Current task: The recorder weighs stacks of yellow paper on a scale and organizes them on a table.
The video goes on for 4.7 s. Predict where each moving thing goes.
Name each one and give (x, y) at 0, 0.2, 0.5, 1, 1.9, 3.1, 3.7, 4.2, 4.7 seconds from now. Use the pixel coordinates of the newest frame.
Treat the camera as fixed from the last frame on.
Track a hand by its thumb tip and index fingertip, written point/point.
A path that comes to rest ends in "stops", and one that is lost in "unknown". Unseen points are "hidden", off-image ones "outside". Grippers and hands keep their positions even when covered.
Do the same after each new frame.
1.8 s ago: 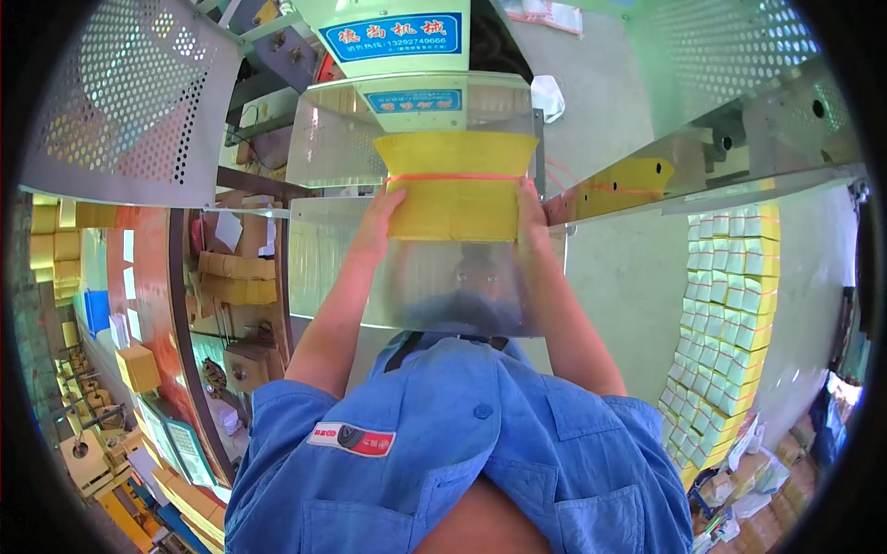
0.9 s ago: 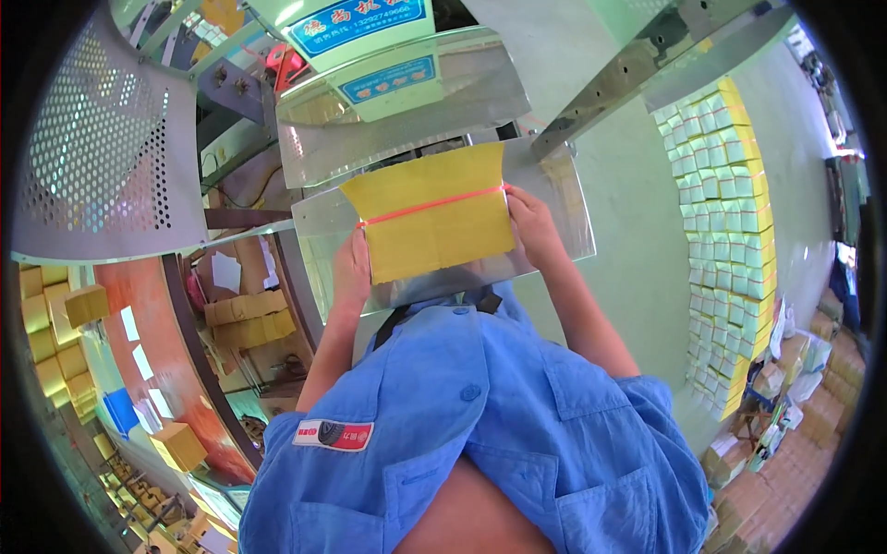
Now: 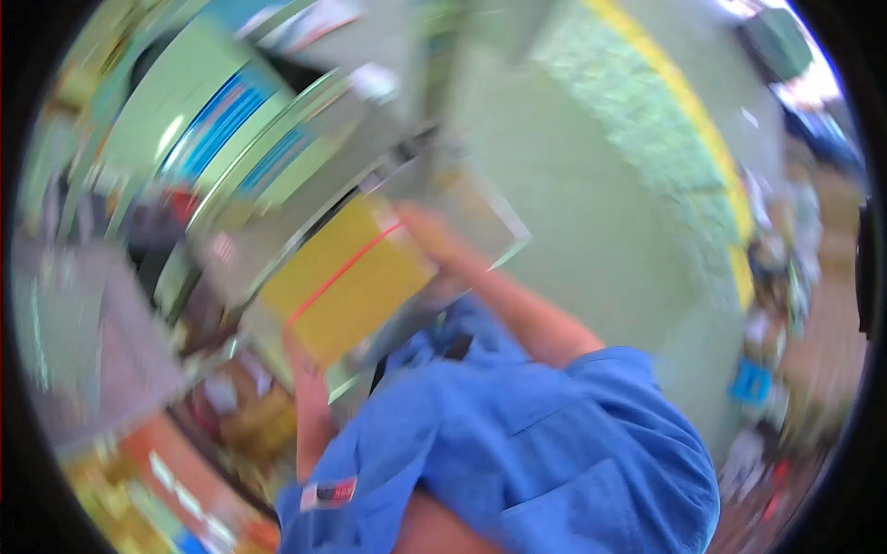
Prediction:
yellow paper bundle with red strap: (346, 277) (349, 295) (476, 285) (678, 273) (728, 269) (719, 240) hidden hidden hidden
left hand: (303, 327)/(308, 309) (347, 325)/(358, 310) (445, 279)/(454, 270) (707, 236)/(704, 245) (726, 251)/(727, 254) (684, 315)/(674, 312) (656, 359)/(648, 357) (636, 417)/(635, 413) (528, 460)/(526, 459)
right hand: (399, 219)/(389, 209) (410, 250)/(401, 238) (573, 281)/(563, 263) (722, 307)/(716, 294) (756, 247)/(748, 247) (737, 260)/(738, 262) (682, 274)/(679, 274) (617, 266)/(614, 262) (541, 305)/(547, 305)

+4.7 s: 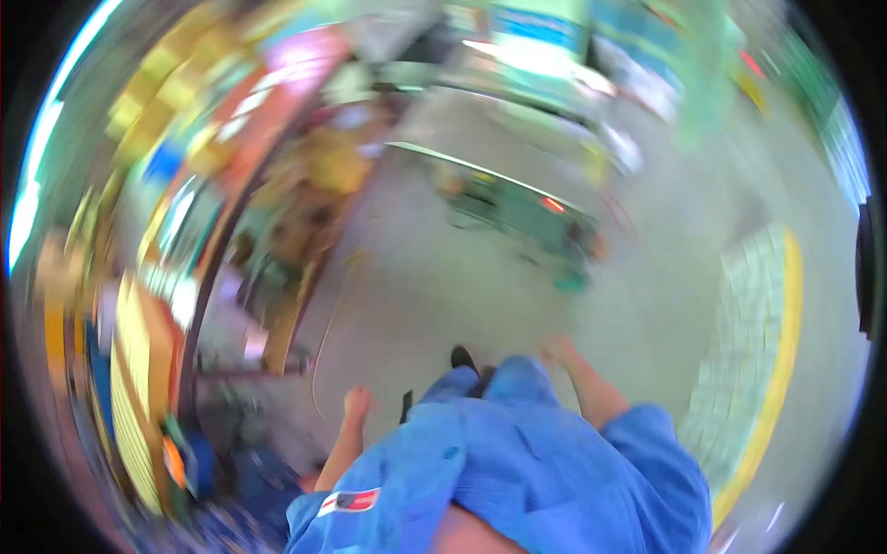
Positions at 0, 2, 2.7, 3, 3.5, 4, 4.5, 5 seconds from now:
stack of white paper slips: (183, 302) (183, 302) (205, 290) (214, 301) (181, 293) stops
left hand: (366, 389)/(365, 390) (290, 398)/(288, 400) (192, 286)/(182, 282) (202, 302)/(196, 297) (180, 306)/(174, 296) (186, 309)/(180, 300) stops
right hand: (539, 342)/(540, 351) (397, 295)/(398, 297) (216, 287)/(221, 295) (216, 301)/(224, 301) (188, 287)/(183, 285) (191, 292)/(184, 276) stops

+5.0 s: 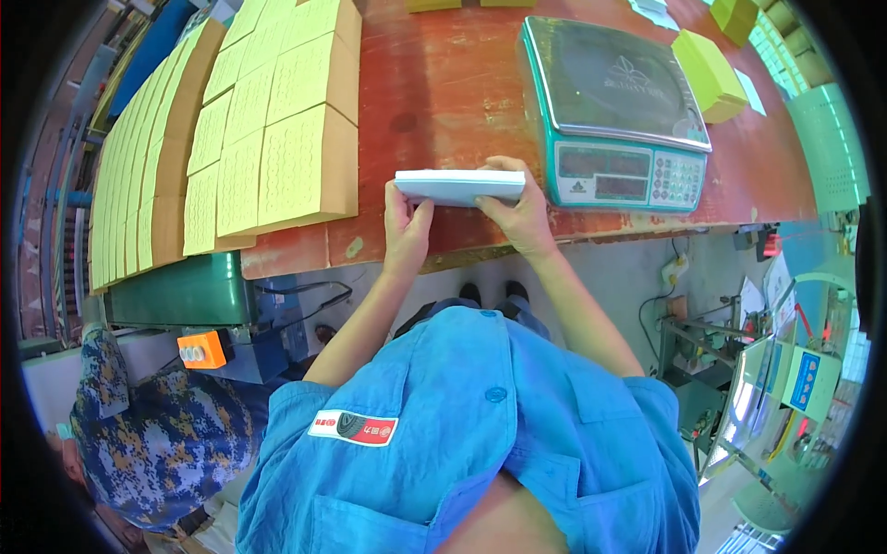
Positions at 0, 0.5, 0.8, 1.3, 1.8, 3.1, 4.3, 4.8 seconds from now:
stack of white paper slips: (459, 187) (450, 192) (409, 205) (664, 268) hidden hidden hidden hidden
stack of yellow paper: (308, 166) (308, 166) (308, 166) (308, 166) (308, 166) (319, 168) (620, 48) (624, 57)
left hand: (430, 200)/(423, 183) (430, 204)/(423, 183) (412, 213)/(406, 195) (620, 229)/(626, 176) (629, 253)/(623, 248) (309, 147)/(275, 129) (559, 57)/(599, 42) (413, 90)/(394, 96)
right hand: (478, 202)/(491, 163) (457, 206)/(456, 171) (448, 223)/(456, 213) (685, 285)/(683, 279) (715, 229)/(717, 229) (562, 283)/(555, 280) (664, 98)/(670, 33) (663, 108)/(656, 50)

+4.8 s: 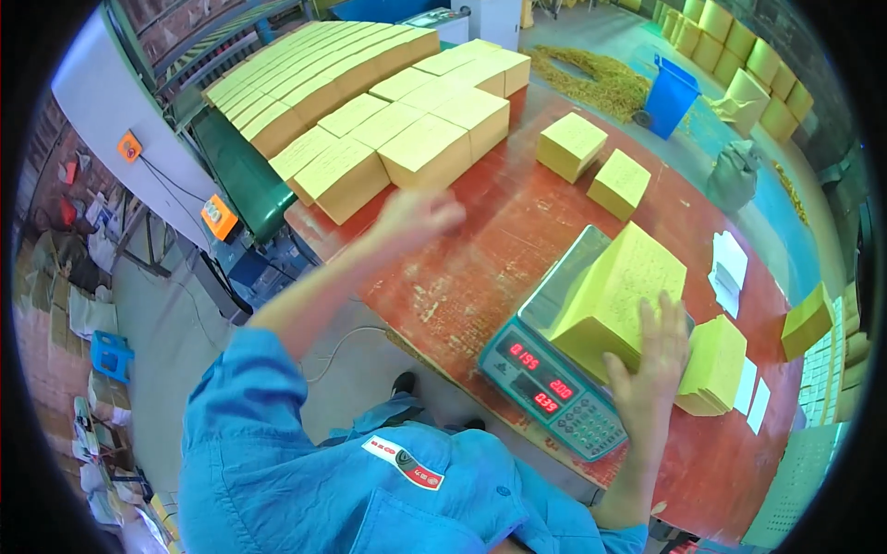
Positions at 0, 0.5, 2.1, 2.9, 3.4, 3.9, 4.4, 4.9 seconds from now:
stack of yellow paper: (619, 301) (608, 330) (608, 330) (608, 330) (599, 338) (597, 327) stops
stack of yellow paper: (427, 152) (436, 200) (675, 262) (680, 268) (664, 266) (642, 297) stops
left hand: (460, 214)/(451, 207) (425, 216)/(447, 182) (660, 184)/(661, 187) (673, 203)/(654, 208) (616, 222)/(631, 231) (423, 259)/(411, 228) (406, 285)/(400, 253) (414, 271)/(408, 245)
right hand: (616, 360)/(644, 309) (446, 297)/(461, 249) (710, 292)/(684, 278) (692, 289)/(668, 289) (690, 292)/(667, 280) (681, 435)/(676, 420) (643, 455)/(646, 446) (646, 455)/(649, 446)

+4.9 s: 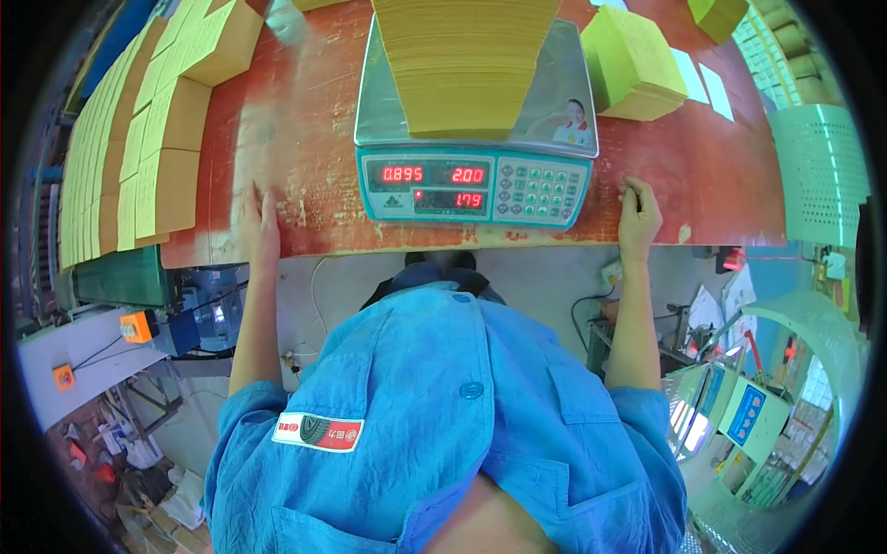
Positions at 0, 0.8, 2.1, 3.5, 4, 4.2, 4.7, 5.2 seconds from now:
stack of yellow paper: (460, 90) (433, 121) (747, 182) (782, 144) stops
stack of yellow paper: (464, 22) outside (766, 138) (802, 131) stops
stack of yellow paper: (222, 42) (222, 42) (222, 42) (222, 42) (222, 42) (223, 40) (248, 57) (288, 223)
left hand: (270, 194)/(252, 180) outside (766, 125)/(754, 129) (678, 102)/(643, 74) (199, 107)/(192, 105) (210, 46)/(201, 36) (256, 35)/(248, 21) (284, 251)/(249, 195)
right hand: (631, 191)/(628, 180) (494, 51)/(481, 38) (752, 187)/(741, 181) (755, 187)/(755, 177) (342, 269)/(316, 249) (314, 244)/(298, 227) (314, 245)/(304, 232) (319, 278)/(305, 259)

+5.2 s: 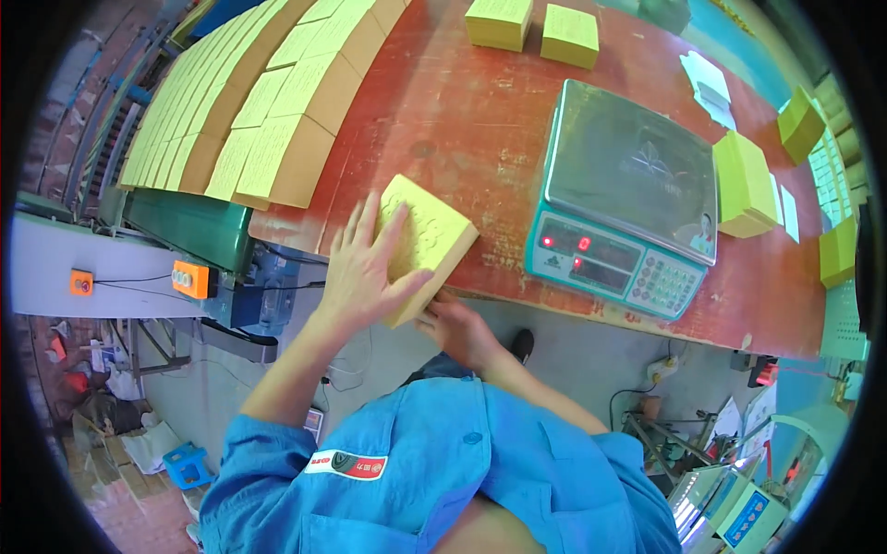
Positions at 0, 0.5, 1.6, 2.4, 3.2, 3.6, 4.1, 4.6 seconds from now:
stack of yellow paper: (423, 245) (580, 165) (636, 167) stops
stack of yellow paper: (284, 161) (284, 161) (306, 179) (347, 262) (689, 58) (667, 72) (659, 70) (642, 71)
left hand: (423, 272)/(403, 204) (493, 174)/(547, 159) (304, 213)/(289, 168) (313, 282)/(317, 257) outside/(656, 9) (670, 21)/(648, 39) outside/(623, 34) (589, 78)/(572, 61)
right hand: (436, 309)/(418, 286) (594, 268)/(637, 193) (410, 232)/(394, 186) (357, 280)/(381, 234) (748, 102)/(728, 85) (711, 113)/(693, 99) (706, 115)/(696, 104) (705, 113)/(680, 96)

